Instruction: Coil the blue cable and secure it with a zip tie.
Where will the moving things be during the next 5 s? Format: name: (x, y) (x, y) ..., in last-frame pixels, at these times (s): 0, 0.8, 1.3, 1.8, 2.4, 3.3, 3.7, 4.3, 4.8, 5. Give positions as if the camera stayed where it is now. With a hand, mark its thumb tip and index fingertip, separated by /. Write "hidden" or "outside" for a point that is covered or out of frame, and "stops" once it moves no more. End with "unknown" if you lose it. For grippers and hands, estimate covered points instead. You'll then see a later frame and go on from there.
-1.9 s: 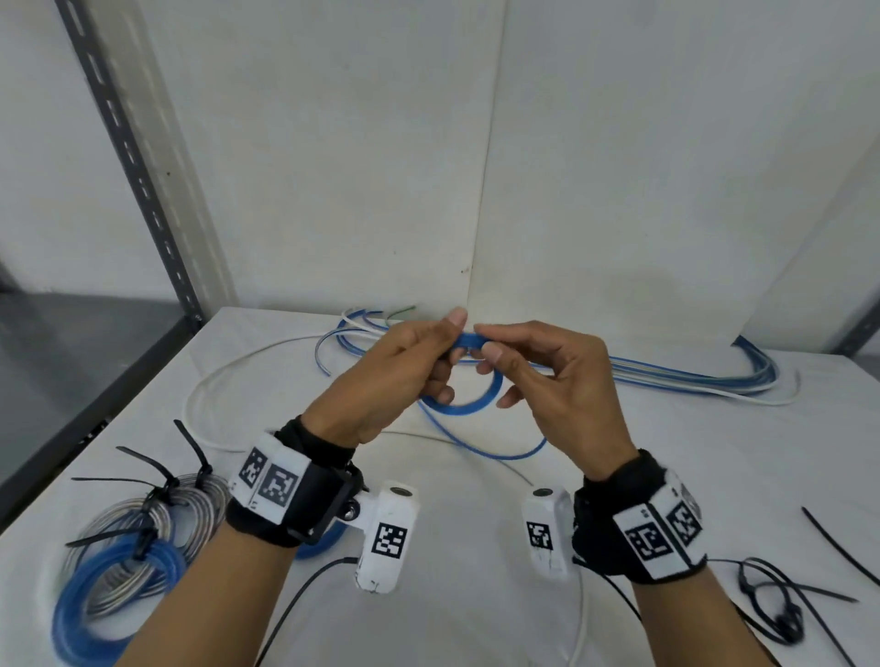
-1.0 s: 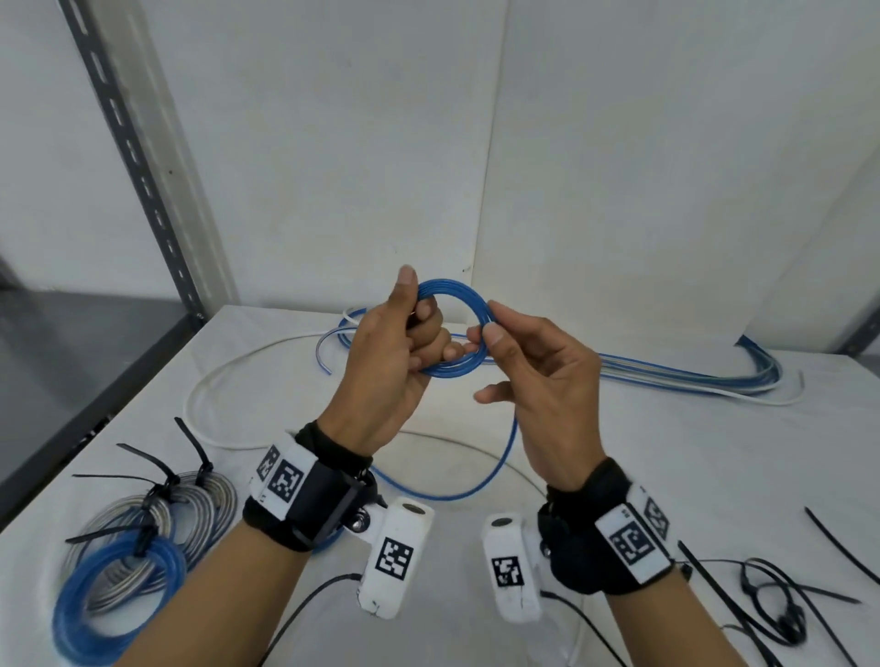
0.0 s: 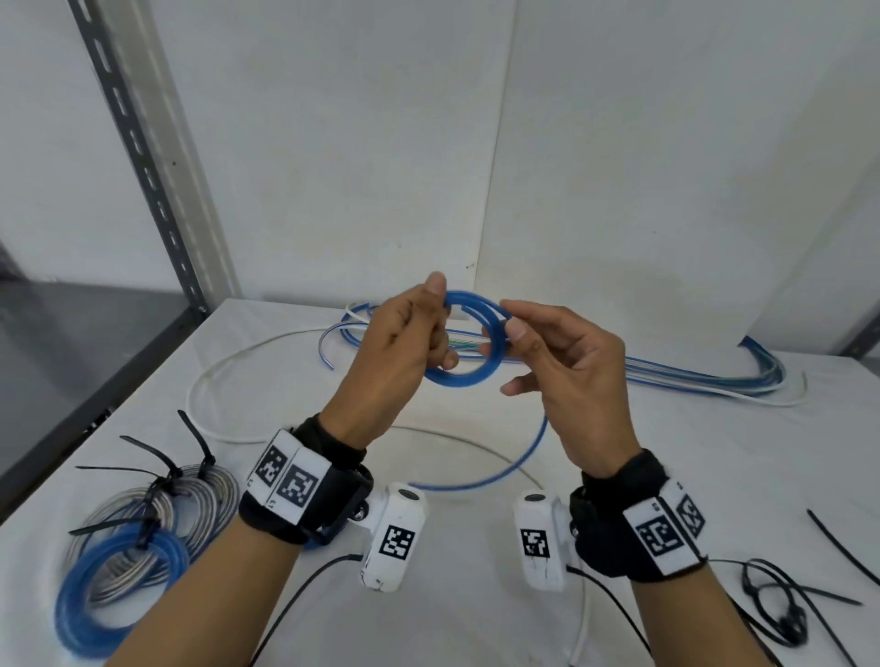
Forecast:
blue cable: (463, 338) (461, 337) (470, 366) (459, 320) (466, 338) (467, 328) (482, 377) (466, 340) (472, 378) (467, 374)
left hand: (439, 280)/(439, 331) (443, 286)/(439, 331) (462, 307)/(455, 354) (414, 274)/(435, 315) (433, 269)/(431, 324) (434, 278)/(441, 323) (477, 322)/(466, 364) (432, 281)/(448, 321) (474, 332)/(474, 355) (469, 335)/(471, 348)
right hand: (514, 326)/(504, 308) (511, 326)/(503, 304) (509, 335)/(493, 312) (503, 327)/(506, 295) (510, 330)/(507, 301) (515, 326)/(514, 305) (514, 340)/(502, 323) (509, 327)/(509, 313) (494, 361)/(489, 330) (491, 353)/(487, 329)

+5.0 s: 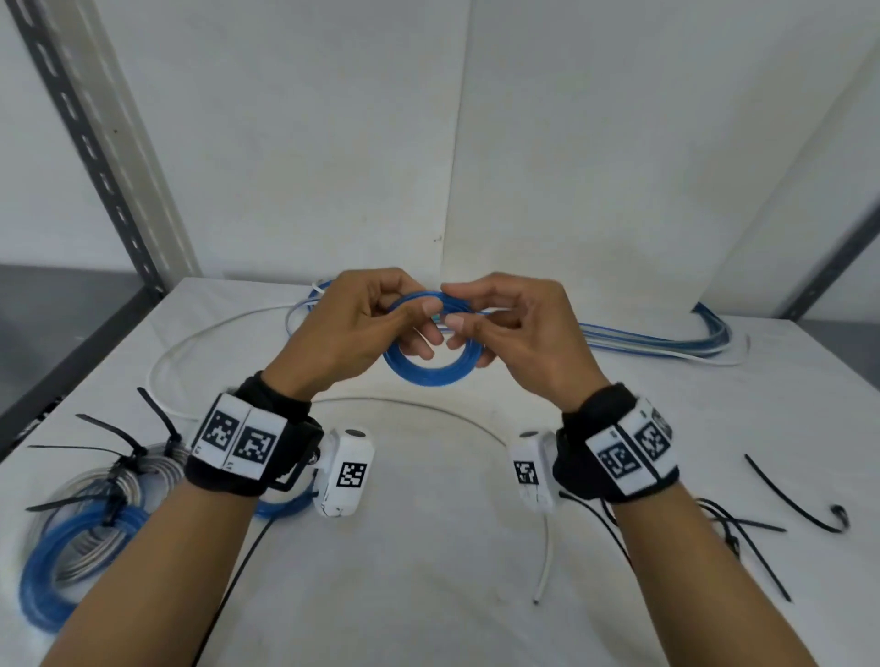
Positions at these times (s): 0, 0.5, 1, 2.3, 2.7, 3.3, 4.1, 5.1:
blue cable: (432, 338) (519, 362) (523, 418) (462, 367) (455, 358) (454, 361) (460, 359) (502, 392)
black zip tie: hidden (603, 490) (603, 490) (485, 347) (469, 349) (469, 352) (479, 350) (511, 319)
left hand: (433, 300)/(435, 313) (520, 295)/(525, 349) (530, 349)/(522, 395) (457, 319)/(453, 340) (453, 314)/(450, 334) (456, 315)/(449, 338) (465, 321)/(457, 342) (506, 340)/(492, 367)
right hand: (455, 317)/(449, 294) (547, 352)/(548, 318) (590, 413)/(612, 439) (508, 328)/(505, 337) (485, 337)/(475, 361) (484, 340)/(475, 363) (491, 335)/(483, 357) (529, 272)/(518, 277)

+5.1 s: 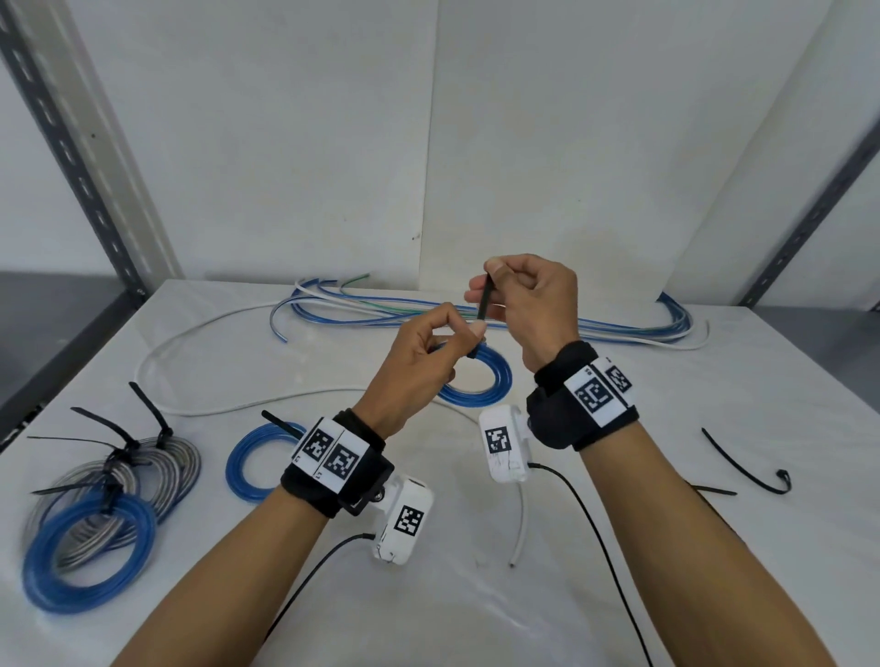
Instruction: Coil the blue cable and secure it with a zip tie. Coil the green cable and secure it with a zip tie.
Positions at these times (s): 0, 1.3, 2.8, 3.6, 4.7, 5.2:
coiled gray cable: hidden (224, 322) (213, 446) stops
green cable: (353, 281) hidden hidden (417, 195) (409, 345) (417, 323)
left hand: (477, 326)/(465, 351) (247, 273)/(242, 282) (338, 342)/(330, 339) (320, 136)/(337, 168) (361, 279)/(370, 273) (403, 302)/(413, 287)
right hand: (497, 264)/(488, 269) (292, 267)/(299, 272) (415, 322)/(413, 321) (518, 292)/(518, 299) (460, 299)/(462, 274) (438, 299)/(428, 296)

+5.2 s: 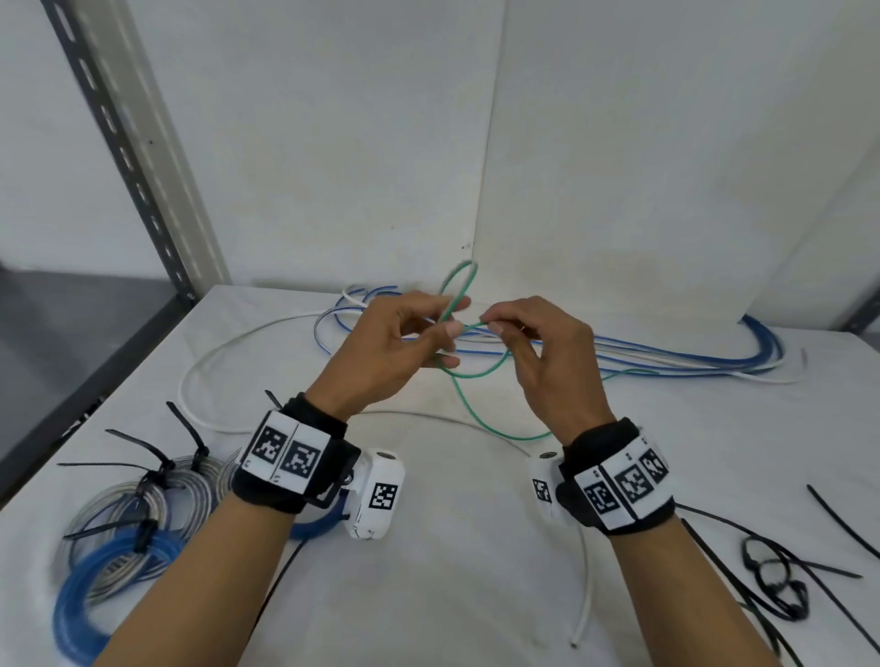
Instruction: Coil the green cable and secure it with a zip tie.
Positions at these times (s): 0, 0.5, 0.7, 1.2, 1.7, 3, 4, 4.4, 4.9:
green cable: (470, 347) (462, 362) (470, 347) (442, 352) (447, 339) (445, 315) (445, 326) (454, 359) (463, 346)
left hand: (457, 325)/(469, 308) (458, 361)/(466, 355) (458, 335)/(460, 326) (457, 303)/(456, 322) (431, 272)/(429, 298) (407, 266)/(411, 282) (418, 273)/(427, 286) (465, 304)/(445, 344) (451, 289)/(451, 332)
right hand: (497, 323)/(486, 320) (476, 340)/(478, 329) (490, 321)/(492, 321) (473, 336)/(464, 338) (471, 323)/(463, 306) (475, 323)/(482, 305) (479, 323)/(481, 311) (474, 333)/(472, 325) (492, 323)/(480, 309)

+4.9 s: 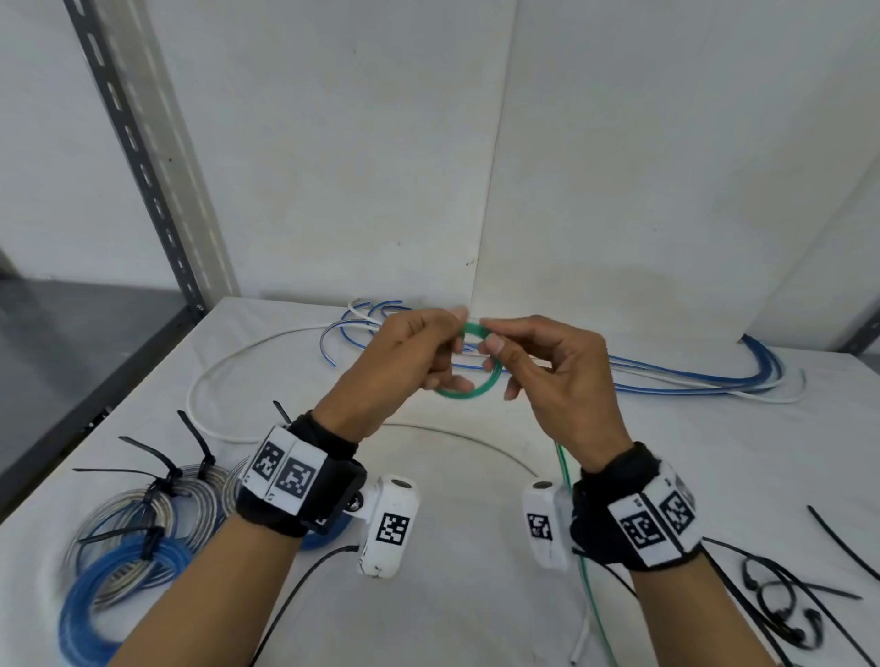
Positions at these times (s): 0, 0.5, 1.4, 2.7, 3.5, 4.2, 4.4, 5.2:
green cable: (467, 362) (465, 339) (463, 339) (449, 337) (473, 342) (484, 373) (482, 347) (475, 350)
left hand: (456, 306)/(456, 347) (448, 296)/(449, 337) (445, 289)/(437, 333) (441, 284)/(440, 328) (455, 298)/(462, 342) (473, 312)/(469, 359) (463, 301)/(466, 340) (469, 305)/(463, 349)
right hand: (495, 339)/(484, 326) (495, 336)/(486, 314) (502, 332)/(498, 312) (491, 338)/(491, 312) (513, 335)/(502, 313) (518, 338)/(503, 323) (525, 327)/(513, 309) (518, 322)/(511, 310)

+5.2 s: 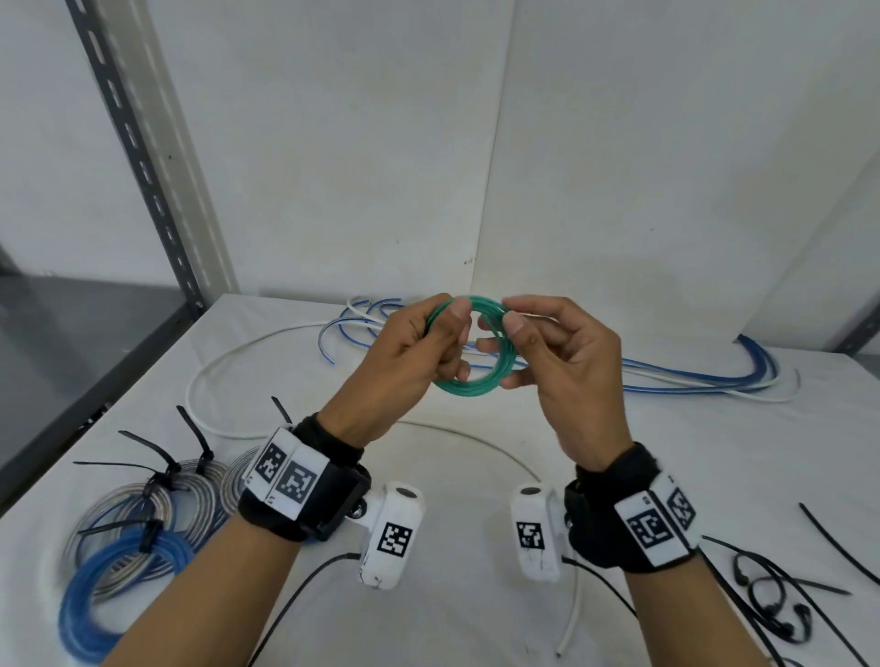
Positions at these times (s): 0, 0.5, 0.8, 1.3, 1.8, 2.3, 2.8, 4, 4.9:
green cable: (470, 347) (476, 341) (513, 400) (615, 440) (638, 518) (611, 500) (516, 420) (474, 389) (530, 429)
black zip tie: hidden hidden hidden (756, 592) (756, 592) (728, 471) (591, 387) (491, 388) (552, 378)
left hand: (465, 303)/(459, 346) (461, 303)/(466, 326) (508, 375)/(510, 378) (629, 403)/(614, 410) (646, 453)/(637, 505) (612, 434)/(596, 478) (505, 375)/(508, 406) (474, 346)/(492, 361) (530, 393)/(532, 415)
right hand: (513, 320)/(506, 307) (497, 338)/(502, 304) (535, 378)/(526, 350) (659, 434)/(682, 420) (700, 472)/(700, 477) (718, 463)/(716, 460) (593, 375)/(571, 363) (504, 383)/(493, 382) (555, 325)/(554, 329)

